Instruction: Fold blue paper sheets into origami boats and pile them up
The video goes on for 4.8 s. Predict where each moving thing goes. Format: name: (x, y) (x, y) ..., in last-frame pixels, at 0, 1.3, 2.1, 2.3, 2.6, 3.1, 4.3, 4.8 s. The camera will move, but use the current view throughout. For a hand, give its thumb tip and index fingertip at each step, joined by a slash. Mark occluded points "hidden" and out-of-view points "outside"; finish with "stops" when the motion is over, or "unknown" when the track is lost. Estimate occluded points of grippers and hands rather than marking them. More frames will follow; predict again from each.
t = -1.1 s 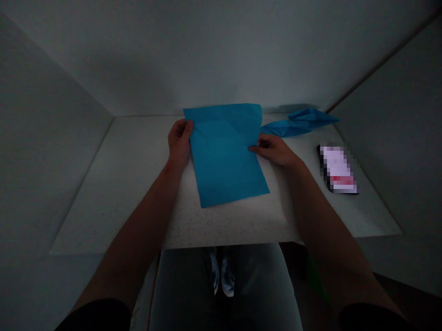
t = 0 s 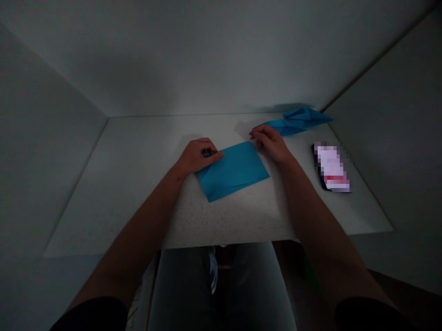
blue origami paper sheet: (232, 170) (232, 154) (230, 154) (231, 153) (231, 156) (231, 159) (232, 151) (234, 145)
left hand: (224, 154)/(216, 157) (225, 152)/(215, 138) (217, 138)/(210, 123) (215, 129)/(209, 124) (222, 141)/(220, 144) (226, 157)/(224, 148) (223, 142)/(219, 132) (226, 157)/(225, 131)
right hand: (251, 132)/(251, 136) (233, 158)/(238, 135) (244, 142)/(248, 129) (244, 142)/(250, 131) (242, 141)/(244, 142) (236, 155)/(236, 146) (239, 140)/(246, 145) (243, 137)/(246, 129)

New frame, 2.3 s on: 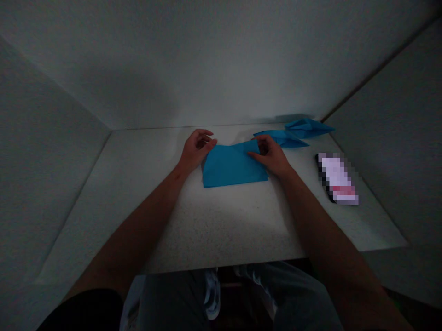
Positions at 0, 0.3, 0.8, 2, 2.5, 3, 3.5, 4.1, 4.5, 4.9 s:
blue origami paper sheet: (234, 165) (235, 168) (235, 171) (235, 163) (237, 157) (239, 151) (235, 151) (234, 153) (237, 158) (237, 159)
left hand: (217, 141)/(212, 136) (225, 153)/(222, 156) (229, 169)/(227, 159) (226, 154)/(221, 144) (229, 169)/(227, 143) (227, 168)/(229, 147) (223, 160)/(224, 145) (227, 158)/(224, 149) (221, 156)/(222, 148) (222, 155)/(219, 148)
right hand: (247, 154)/(253, 142) (246, 154)/(247, 153) (239, 166)/(238, 157) (242, 153)/(249, 156) (246, 149)/(248, 140) (248, 150)/(247, 139) (238, 168)/(239, 151) (245, 152)/(244, 153) (246, 153)/(249, 145) (243, 162)/(252, 154)

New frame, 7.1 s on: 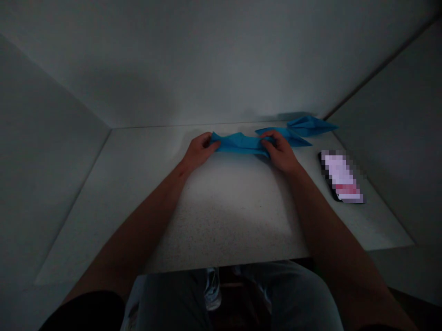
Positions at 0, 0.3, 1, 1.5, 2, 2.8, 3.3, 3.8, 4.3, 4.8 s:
left hand: (219, 142)/(215, 143) (212, 135)/(212, 120) (225, 144)/(211, 117) (220, 138)/(212, 134) (219, 136)/(216, 136) (217, 134)/(210, 138) (216, 133)/(207, 138) (212, 130)/(207, 135) (218, 134)/(210, 139) (204, 126)/(202, 120)

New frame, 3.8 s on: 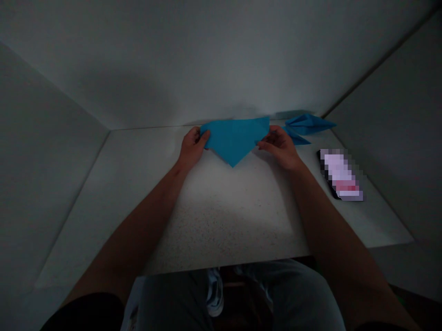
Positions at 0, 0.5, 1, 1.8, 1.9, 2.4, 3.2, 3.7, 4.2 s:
blue origami paper sheet: (234, 139) (242, 139) (237, 142) (246, 130) (244, 131) (243, 142) (244, 149) (242, 157) (238, 156)
left hand: (210, 129)/(206, 135) (217, 134)/(209, 139) (203, 126)/(201, 120) (219, 142)/(216, 140) (218, 139)/(215, 142) (220, 140)/(215, 142) (225, 160)/(222, 149) (227, 165)/(222, 156) (226, 166)/(224, 161)
right hand: (257, 145)/(263, 133) (259, 144)/(266, 124) (264, 134)/(266, 125) (264, 135)/(269, 140) (265, 134)/(272, 141) (261, 139)/(263, 128) (270, 128)/(262, 130) (268, 128)/(258, 136) (244, 171)/(241, 158)

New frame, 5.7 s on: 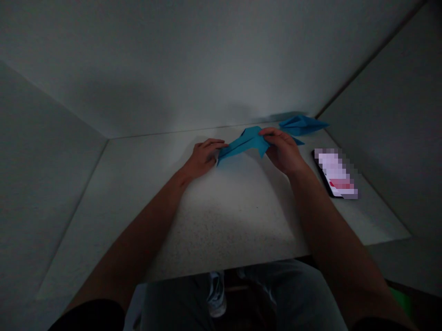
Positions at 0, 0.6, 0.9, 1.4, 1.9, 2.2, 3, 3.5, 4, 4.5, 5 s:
blue origami paper sheet: (243, 143) (237, 139) (238, 141) (240, 141) (240, 142) (239, 143) (232, 147) (222, 149) (219, 148) (221, 149) (223, 146)
left hand: (216, 158)/(227, 147) (214, 142)/(210, 142) (211, 139)/(206, 136) (209, 146)/(210, 147) (217, 149)/(214, 147) (218, 148)/(214, 149) (214, 140)/(210, 141) (202, 132)/(200, 136) (198, 130)/(197, 134) (201, 132)/(201, 137) (203, 133)/(201, 136)
right hand: (263, 136)/(258, 135) (258, 136)/(257, 130) (259, 133)/(265, 140) (261, 131)/(264, 133) (260, 133)/(264, 134) (260, 133)/(263, 134) (254, 139)/(255, 140) (252, 151)/(249, 144) (247, 163)/(245, 151) (243, 158)/(244, 143) (246, 154)/(249, 147)

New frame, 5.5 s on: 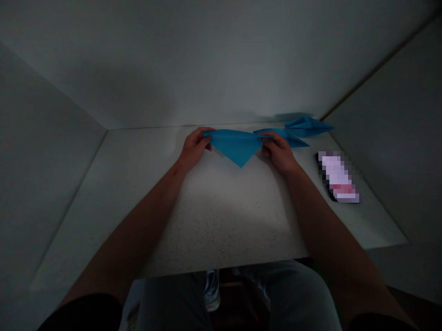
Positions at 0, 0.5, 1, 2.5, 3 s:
blue origami paper sheet: (237, 146) (239, 135) (237, 131) (239, 138) (236, 145)
left hand: (212, 136)/(213, 132) (219, 141)/(216, 140) (216, 136)/(208, 132) (223, 142)/(223, 141) (229, 156)/(230, 151)
right hand: (259, 139)/(258, 137) (260, 139)/(262, 141) (255, 142)/(260, 137) (253, 143)/(251, 135) (236, 166)/(232, 148)

